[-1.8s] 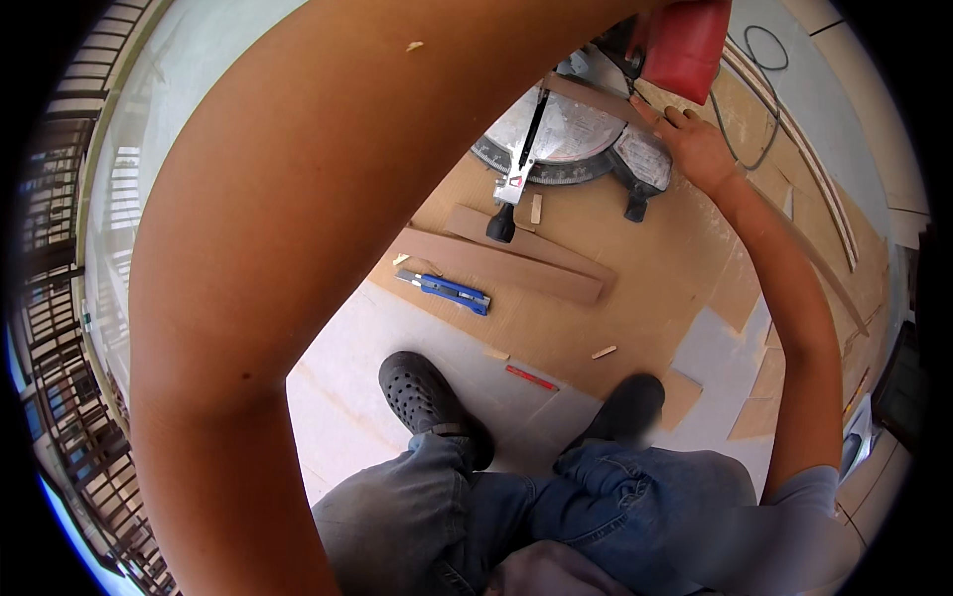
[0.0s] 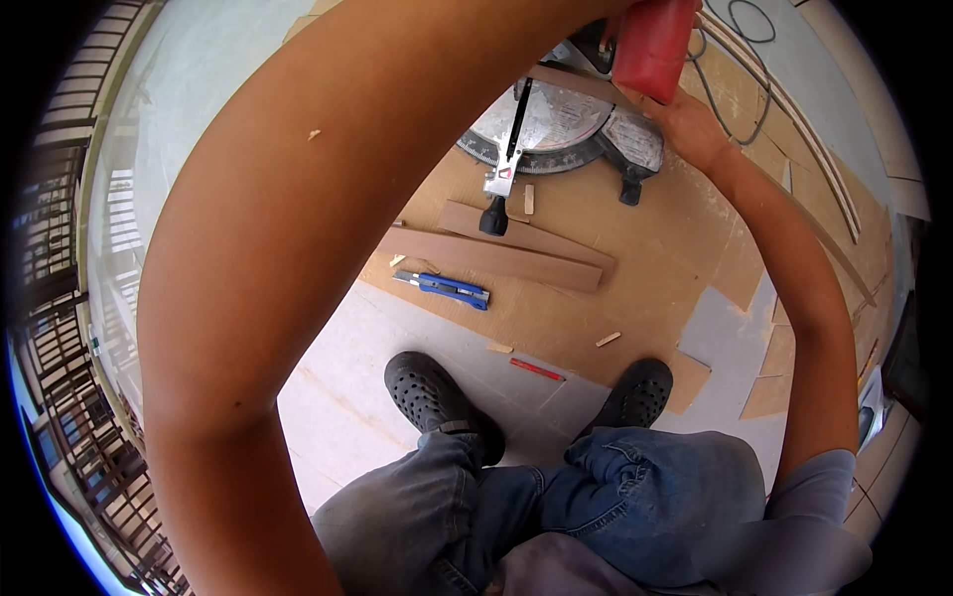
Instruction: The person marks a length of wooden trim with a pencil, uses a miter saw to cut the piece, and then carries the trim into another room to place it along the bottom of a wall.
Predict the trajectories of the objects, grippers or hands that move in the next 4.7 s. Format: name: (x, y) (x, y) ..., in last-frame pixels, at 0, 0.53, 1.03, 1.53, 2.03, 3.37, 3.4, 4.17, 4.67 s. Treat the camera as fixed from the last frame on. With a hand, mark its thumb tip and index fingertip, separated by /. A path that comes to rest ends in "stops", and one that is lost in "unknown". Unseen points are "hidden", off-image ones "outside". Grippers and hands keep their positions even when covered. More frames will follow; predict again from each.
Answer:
long brown wooden trim: (753, 171) (754, 169) (753, 168) (759, 174) (761, 171) (751, 161) (751, 160) (742, 165) (731, 167)
miter saw with red handle: (593, 63) (589, 66) (593, 86) (594, 97) (589, 104) (568, 63) (560, 58) (525, 42) (562, 33)
left hand: outside outside outside outside (689, 3)/outside outside outside unknown
right hand: (663, 114)/(622, 80) (661, 116)/(631, 90) (657, 113)/(629, 86) (658, 113)/(630, 85) (663, 112)/(628, 82) (661, 110)/(623, 79) (661, 110)/(622, 79) (657, 118)/(612, 84) (660, 128)/(615, 102)

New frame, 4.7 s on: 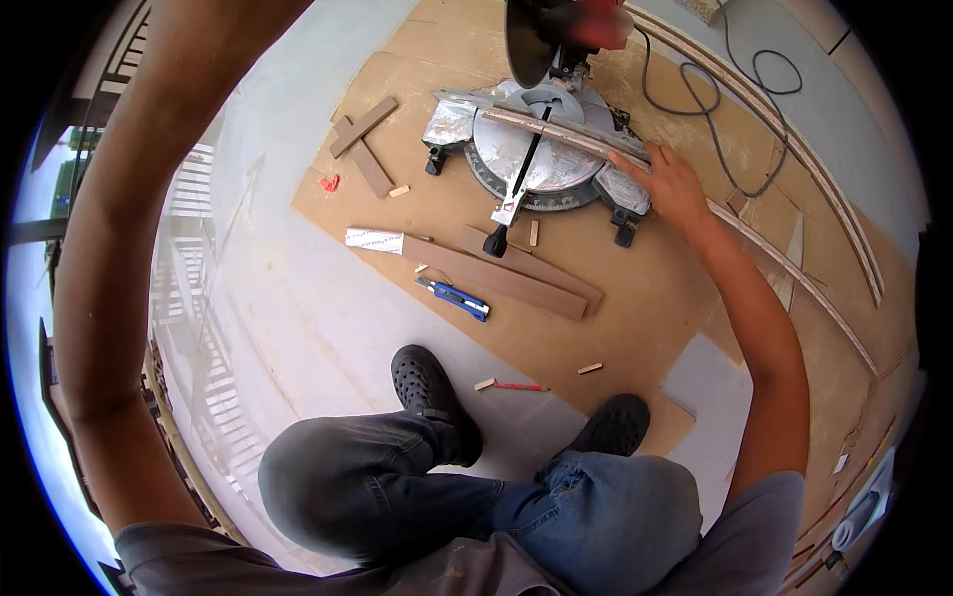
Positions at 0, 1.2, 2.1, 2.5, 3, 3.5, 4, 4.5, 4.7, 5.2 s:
long brown wooden trim: (722, 213) (445, 262) (195, 332) (132, 403) (200, 230) (351, 298) (389, 323) (448, 308) (424, 319) (452, 300)
miter saw with red handle: (551, 92) (508, 100) (508, 100) (508, 100) (577, 72) (589, 89) (579, 100) (579, 103) (580, 101) (583, 95)
left hand: outside (446, 405)/(459, 390) (107, 308)/(124, 289) (44, 363)/(56, 356) (201, 327)/(210, 334) (322, 366)/(330, 378) (378, 400)/(383, 415) (377, 444)/(398, 460) (381, 432)/(389, 446) (407, 385)/(406, 398)
right hand: (657, 177)/(613, 151) (529, 325)/(573, 336) (349, 397)/(357, 360) (307, 289)/(334, 273) outside outside outside outside outside outside

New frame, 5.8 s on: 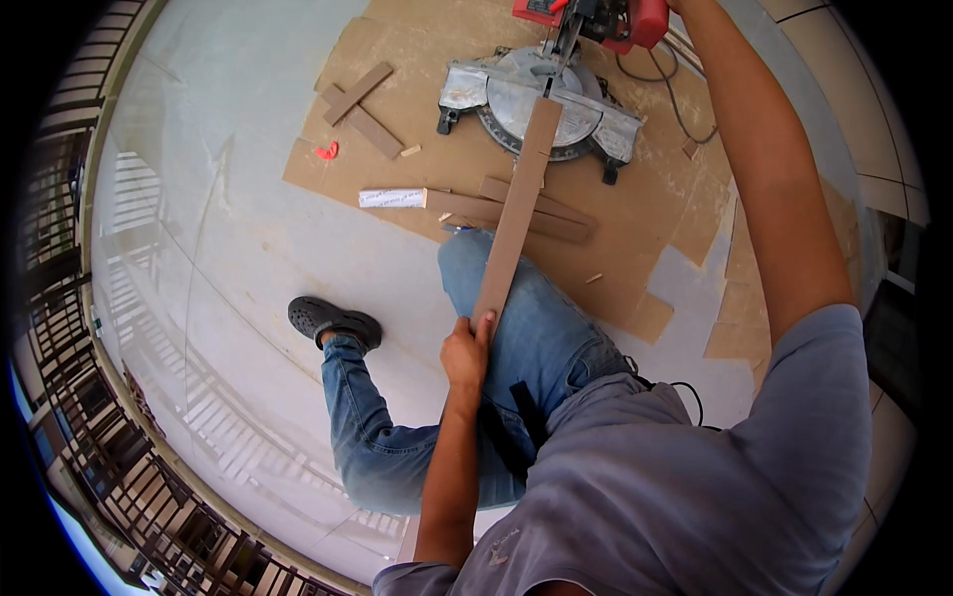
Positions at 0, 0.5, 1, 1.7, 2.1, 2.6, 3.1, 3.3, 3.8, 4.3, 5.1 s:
long brown wooden trim: (503, 261) (499, 257) (499, 259) (501, 260) (501, 260) (499, 260) (484, 249) (460, 239) (484, 239) (504, 238) (510, 227)
left hand: (490, 312)/(473, 334) (484, 311)/(468, 333) (483, 313)/(467, 335) (485, 314)/(469, 335) (486, 315)/(469, 335) (485, 316)/(468, 335) (469, 307)/(456, 331) (450, 294)/(442, 318) (482, 284)/(473, 305) (495, 285)/(480, 301) (500, 271)/(493, 284)

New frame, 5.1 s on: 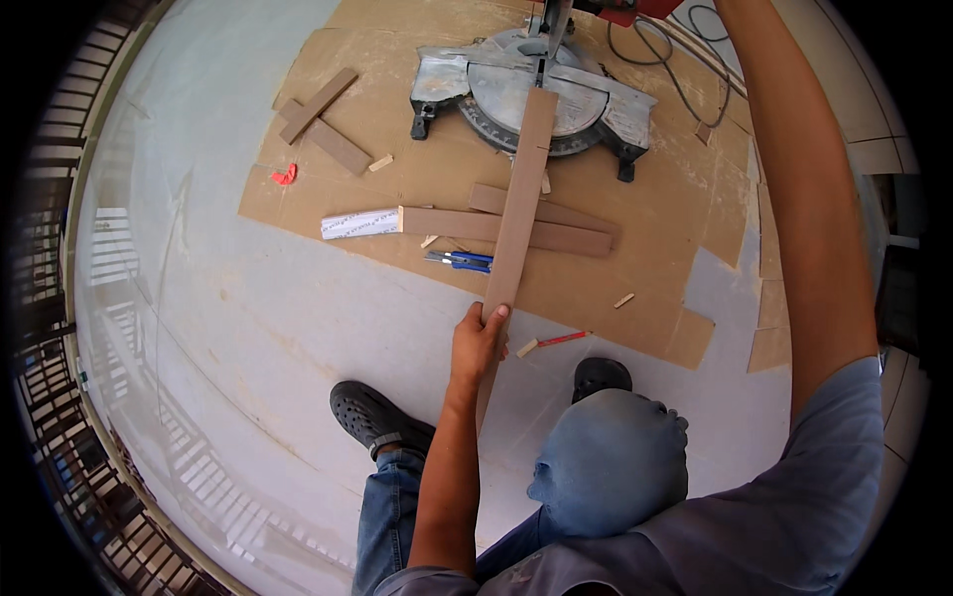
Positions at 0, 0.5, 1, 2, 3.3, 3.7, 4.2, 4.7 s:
miter saw with red handle: (548, 52) (549, 50) (541, 59) (539, 67) (541, 72) stops
right hand: outside outside outside outside outside outside (640, 0)/outside (639, 8)/outside

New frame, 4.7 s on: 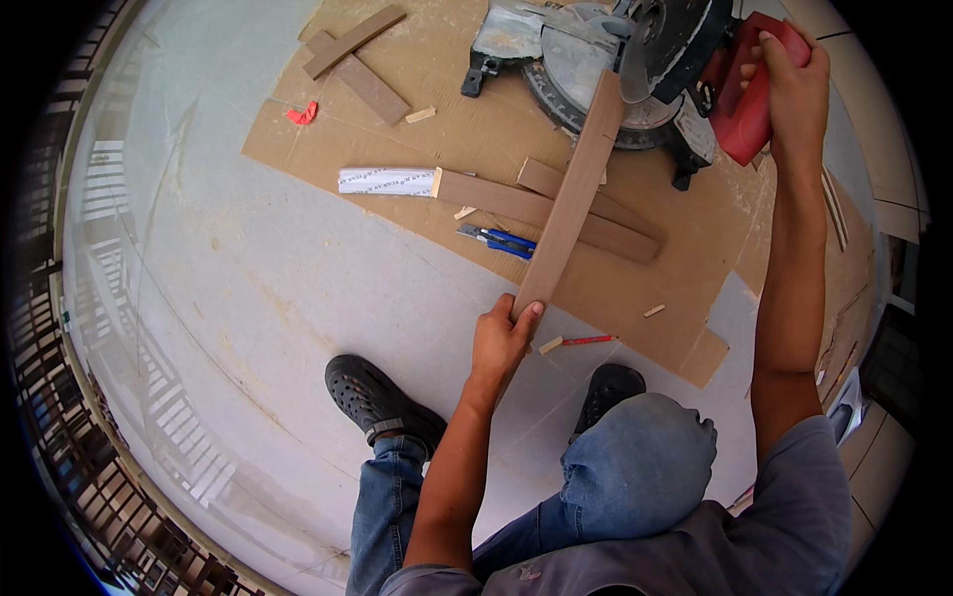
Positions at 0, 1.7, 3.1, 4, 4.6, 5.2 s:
left hand: (541, 302)/(523, 321) (542, 301)/(524, 316) (545, 300)/(525, 314) (548, 298)/(526, 308) (553, 297)/(527, 304) (557, 296)/(531, 298)
right hand: (762, 33)/(777, 25) (758, 48)/(776, 40) (751, 59)/(774, 52) (746, 66)/(770, 60) (742, 69)/(769, 65) (741, 73)/(768, 68)

